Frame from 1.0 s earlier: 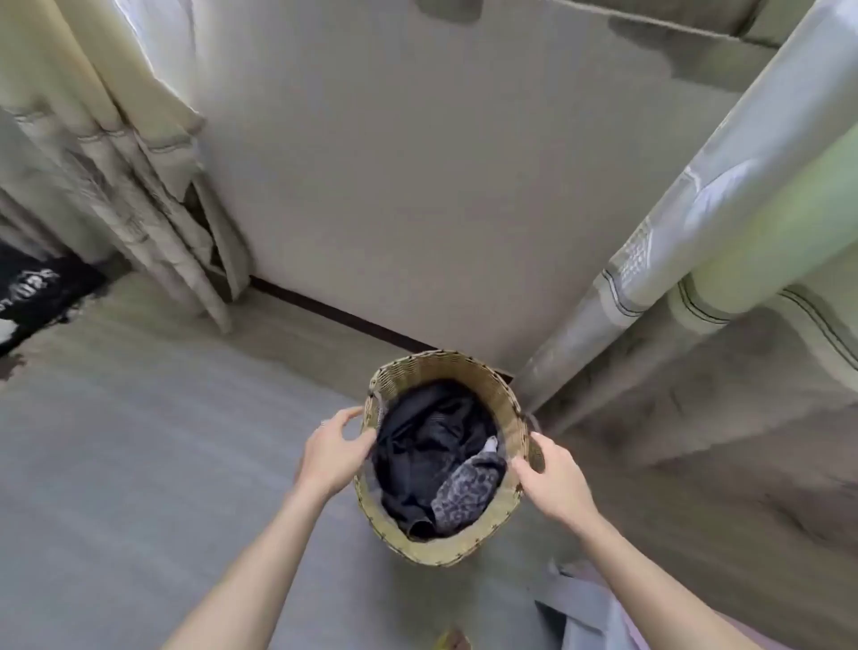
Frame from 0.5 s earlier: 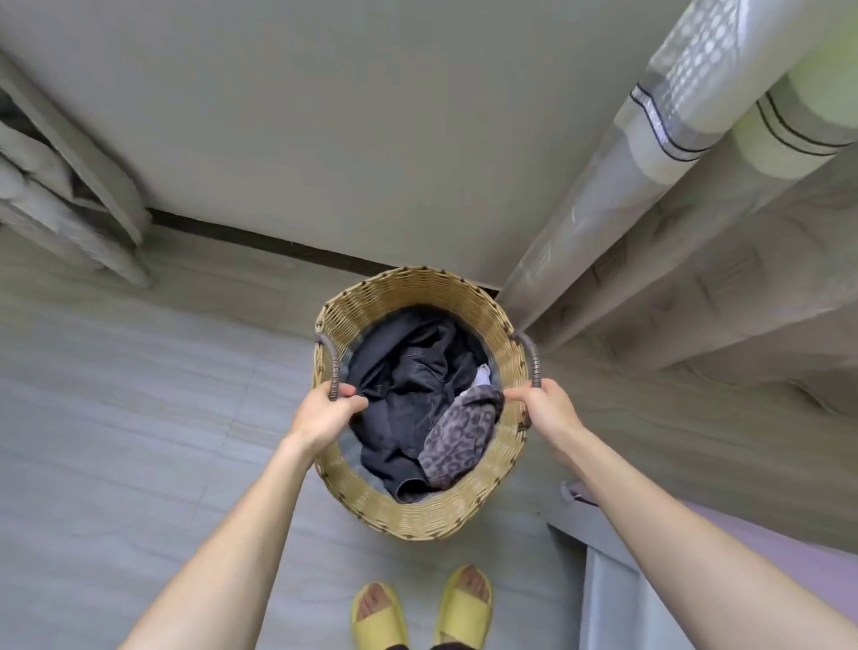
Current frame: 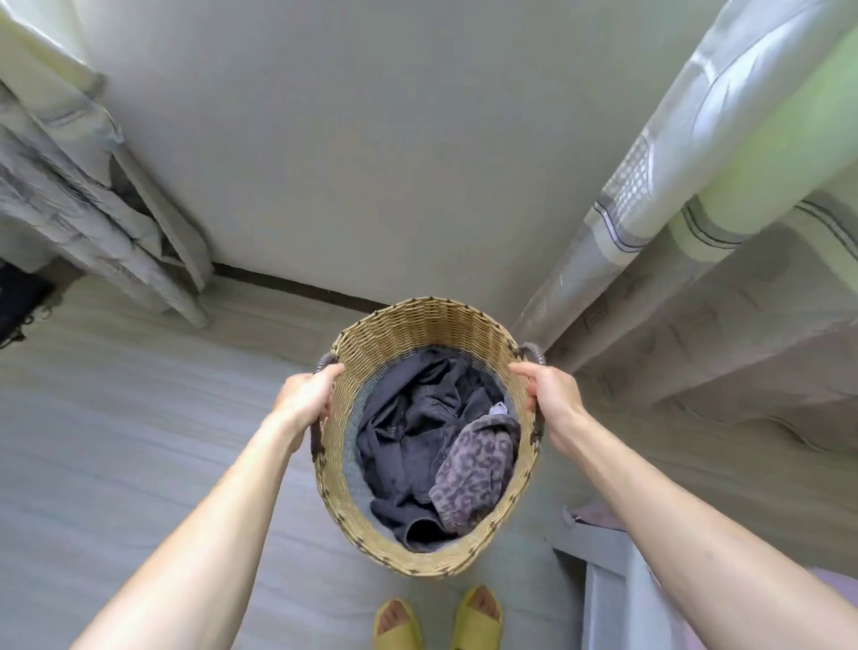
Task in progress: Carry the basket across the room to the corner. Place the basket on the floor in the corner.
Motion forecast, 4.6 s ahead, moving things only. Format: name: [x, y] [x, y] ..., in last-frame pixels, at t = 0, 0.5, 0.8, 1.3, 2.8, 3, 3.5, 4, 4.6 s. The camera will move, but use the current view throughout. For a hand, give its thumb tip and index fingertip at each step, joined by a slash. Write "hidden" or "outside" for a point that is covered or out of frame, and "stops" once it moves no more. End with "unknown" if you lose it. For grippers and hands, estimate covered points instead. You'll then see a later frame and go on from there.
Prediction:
woven basket with clothes: [428, 437] [239, 481] hidden hidden hidden hidden hidden hidden hidden
left hand: [343, 363]/[336, 391] outside unknown
right hand: [510, 365]/[512, 375] [501, 146]/[501, 198] unknown

